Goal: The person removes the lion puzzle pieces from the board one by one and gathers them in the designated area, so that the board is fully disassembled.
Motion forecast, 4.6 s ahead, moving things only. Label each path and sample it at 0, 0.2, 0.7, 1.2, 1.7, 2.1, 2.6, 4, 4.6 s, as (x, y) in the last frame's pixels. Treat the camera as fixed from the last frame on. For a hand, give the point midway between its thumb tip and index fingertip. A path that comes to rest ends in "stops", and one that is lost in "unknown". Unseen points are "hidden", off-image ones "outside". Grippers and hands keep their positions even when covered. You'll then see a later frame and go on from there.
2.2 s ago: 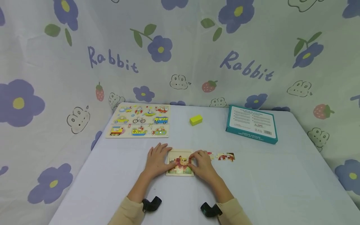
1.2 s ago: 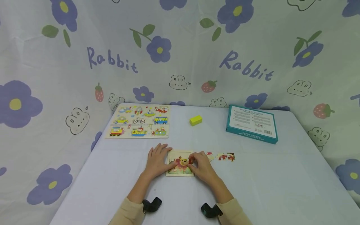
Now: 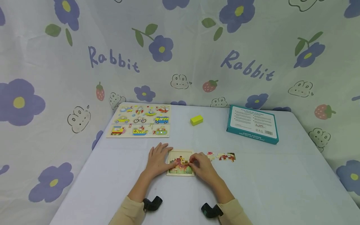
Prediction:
lion face puzzle piece: (187, 163) (187, 164) (188, 165) (188, 163) (188, 161) (201, 159) (216, 160) (233, 167) (233, 167)
right hand: (186, 165) (186, 167) (185, 168) (184, 165) (185, 163) (198, 161) (214, 161) (233, 165) (233, 166)

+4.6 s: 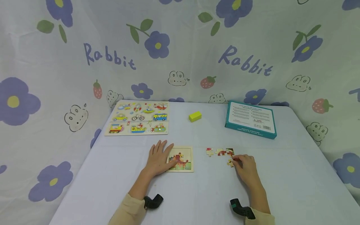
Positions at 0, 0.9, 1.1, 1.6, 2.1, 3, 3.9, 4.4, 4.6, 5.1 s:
right hand: (232, 162) (233, 161) (228, 160) (210, 156) (193, 153) (175, 158) stops

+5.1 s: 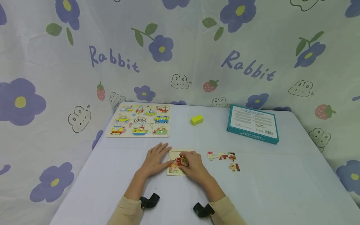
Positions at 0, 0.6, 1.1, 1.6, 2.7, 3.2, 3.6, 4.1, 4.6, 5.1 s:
red lion mane puzzle piece: (181, 161) (181, 160) (183, 158) (193, 157) (220, 159) (223, 162) (224, 166) stops
right hand: (175, 163) (176, 160) (178, 158) (189, 156) (218, 157) (220, 162) (222, 164) stops

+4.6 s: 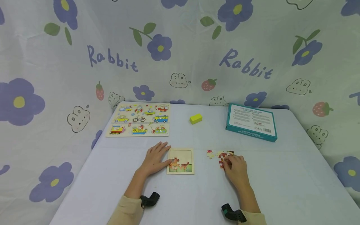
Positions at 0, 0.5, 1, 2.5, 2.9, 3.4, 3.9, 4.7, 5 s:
right hand: (222, 163) (220, 164) (220, 164) (180, 161) (172, 161) (169, 162) (170, 163) (172, 162) (173, 159)

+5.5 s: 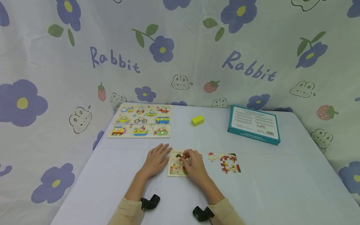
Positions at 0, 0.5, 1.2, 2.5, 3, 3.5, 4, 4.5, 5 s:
lion tail puzzle piece: (181, 157) (190, 156) (209, 160) (213, 166) stops
right hand: (178, 159) (187, 157) (207, 161) (213, 165) (213, 165) (207, 167) (207, 167) (207, 167) (197, 169)

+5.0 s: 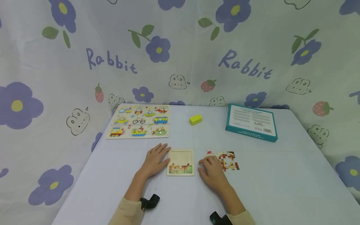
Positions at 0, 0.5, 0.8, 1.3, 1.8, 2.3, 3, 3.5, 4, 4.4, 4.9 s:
green grass corner puzzle piece: (188, 169) (188, 169) (188, 170) (188, 169) (188, 169) (189, 169) (190, 170) (202, 169) (213, 169) (226, 171) (236, 175)
right hand: (196, 168) (186, 168) (185, 169) (185, 170) (185, 170) (185, 170) (188, 170) (198, 168) (212, 167) (226, 169) (236, 173)

